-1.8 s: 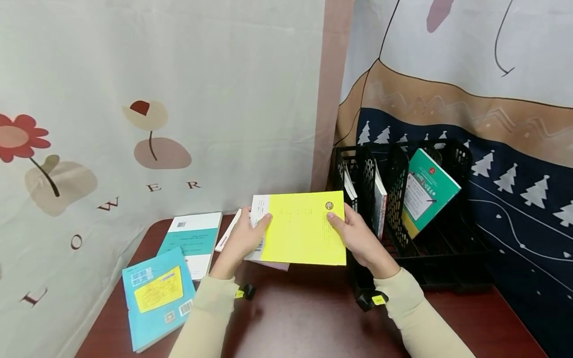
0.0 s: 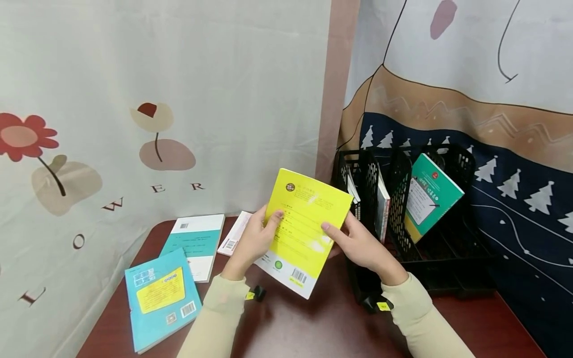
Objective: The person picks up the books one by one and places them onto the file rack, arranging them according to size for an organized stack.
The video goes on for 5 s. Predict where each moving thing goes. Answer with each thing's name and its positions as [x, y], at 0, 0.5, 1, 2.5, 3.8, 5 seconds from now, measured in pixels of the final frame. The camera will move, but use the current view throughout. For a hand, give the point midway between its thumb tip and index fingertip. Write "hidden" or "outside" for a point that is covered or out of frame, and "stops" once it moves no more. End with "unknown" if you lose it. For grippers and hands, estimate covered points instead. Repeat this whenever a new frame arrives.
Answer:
yellow book: [302, 232] [315, 225] [342, 219] [472, 193] [430, 185] [427, 191]
left hand: [276, 211] [280, 212] [297, 222] [343, 229] unknown
right hand: [311, 218] [318, 218] [350, 205] [496, 179] [431, 184] [423, 193]

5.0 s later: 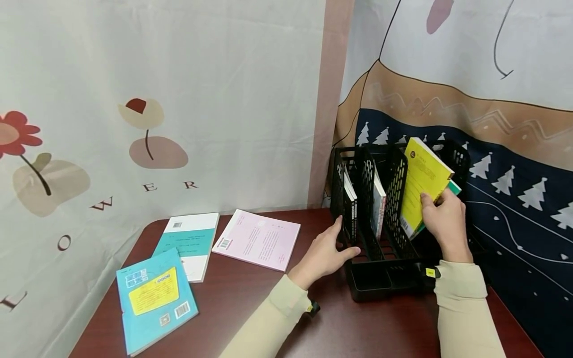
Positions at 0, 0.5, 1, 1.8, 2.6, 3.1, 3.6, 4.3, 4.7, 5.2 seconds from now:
right hand: [419, 190] [416, 194] [415, 210] [411, 198] [335, 219] [302, 243] [293, 254] [287, 262] [290, 261] [291, 260]

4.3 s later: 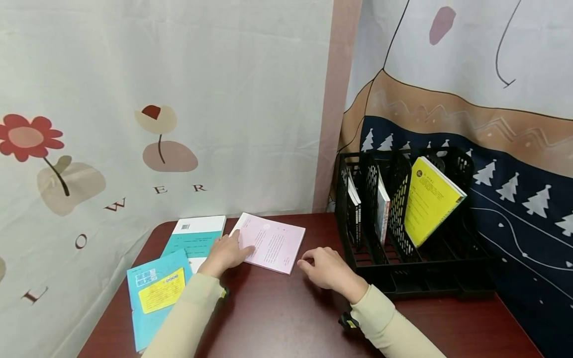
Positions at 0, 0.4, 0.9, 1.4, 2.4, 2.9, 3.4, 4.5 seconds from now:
pink book: [265, 243] [267, 242] [269, 244] [274, 240] [288, 225] [290, 220] [300, 223] [301, 245]
left hand: [237, 239] [236, 240] [236, 248] [236, 234] [239, 211] [241, 209] [252, 219] [279, 233]
right hand: [292, 264] [295, 263] [296, 262] [298, 262] [315, 231] [312, 221] [320, 216] [317, 215]

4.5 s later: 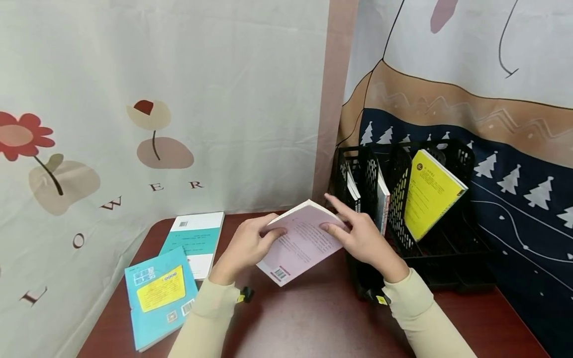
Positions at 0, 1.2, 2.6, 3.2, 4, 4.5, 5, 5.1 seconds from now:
pink book: [300, 243] [303, 225] [371, 229] [445, 227] [480, 210] [502, 199] [478, 189] [474, 190]
left hand: [278, 230] [275, 213] [323, 223] [347, 236] [350, 239] stops
right hand: [316, 211] [307, 221] [379, 224] [456, 224] unknown

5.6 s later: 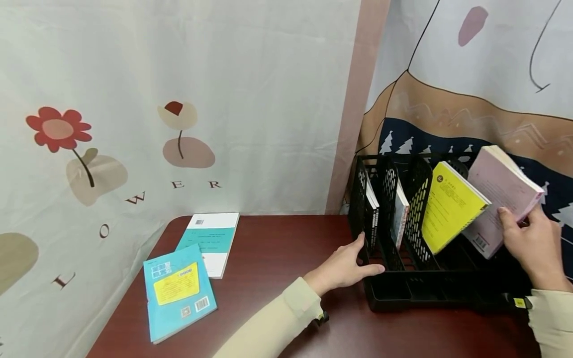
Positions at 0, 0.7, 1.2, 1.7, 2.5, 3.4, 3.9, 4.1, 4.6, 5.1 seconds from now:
pink book: [500, 201] [488, 197] [485, 201] [484, 202] [492, 203] stops
blue book with yellow label: [179, 291] [179, 291] [179, 291] [179, 291] [179, 291] [179, 291] [179, 291] [180, 288] [184, 288] [208, 275]
left hand: [367, 249] [367, 248] [368, 249] [367, 249] [345, 242] [242, 249] [178, 257] [167, 258] [160, 260] [178, 249]
right hand: [504, 207] [475, 216] [468, 219] [456, 226] [454, 232] [321, 271] [280, 295] [268, 305] [272, 299] [282, 285]

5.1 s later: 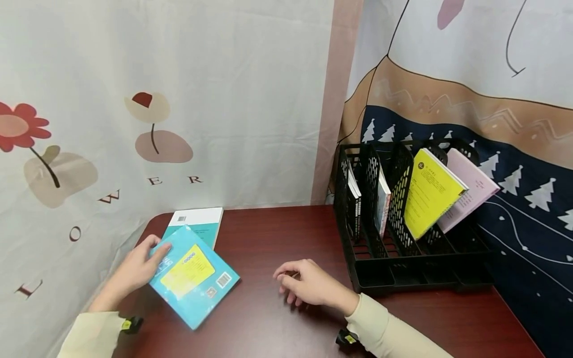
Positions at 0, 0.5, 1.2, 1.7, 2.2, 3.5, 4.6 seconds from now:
blue book with yellow label: [190, 275] [234, 243] [294, 223] [299, 228] [300, 249] [320, 220] [379, 212]
left hand: [158, 249] [196, 220] [251, 202] [263, 199] [286, 210] [299, 217] [317, 225]
right hand: [267, 280] [276, 254] [308, 231] [314, 232] [301, 249] [335, 205] [397, 189]

